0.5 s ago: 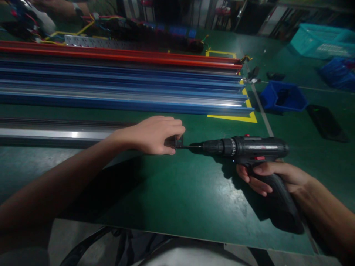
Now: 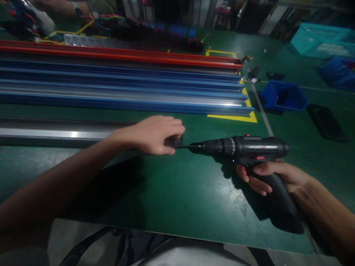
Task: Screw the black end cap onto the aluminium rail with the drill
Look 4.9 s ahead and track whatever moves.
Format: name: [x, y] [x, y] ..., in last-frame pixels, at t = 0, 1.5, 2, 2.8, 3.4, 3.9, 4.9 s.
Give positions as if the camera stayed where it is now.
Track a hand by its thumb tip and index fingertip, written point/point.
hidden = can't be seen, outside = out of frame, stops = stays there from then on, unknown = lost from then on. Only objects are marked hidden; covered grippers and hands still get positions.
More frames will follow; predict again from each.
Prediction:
black cordless drill: [253, 151] [252, 150] [252, 150] [245, 133] [248, 135] stops
left hand: [174, 151]/[173, 142] [174, 152]/[173, 141] [174, 150]/[173, 142] [174, 142]/[175, 132] stops
right hand: [257, 171]/[245, 176] [255, 171]/[241, 173] [256, 170]/[241, 171] [251, 150]/[239, 154] [256, 154]/[235, 155] [253, 154]/[235, 156] [253, 155]/[235, 154]

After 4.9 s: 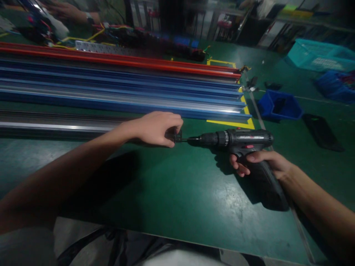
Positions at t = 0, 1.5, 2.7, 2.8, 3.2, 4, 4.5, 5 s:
right hand: [249, 160]/[232, 159] [247, 159]/[235, 162] [247, 159]/[234, 161] [247, 160]/[234, 162] [246, 160]/[234, 162] [246, 161]/[235, 163] stops

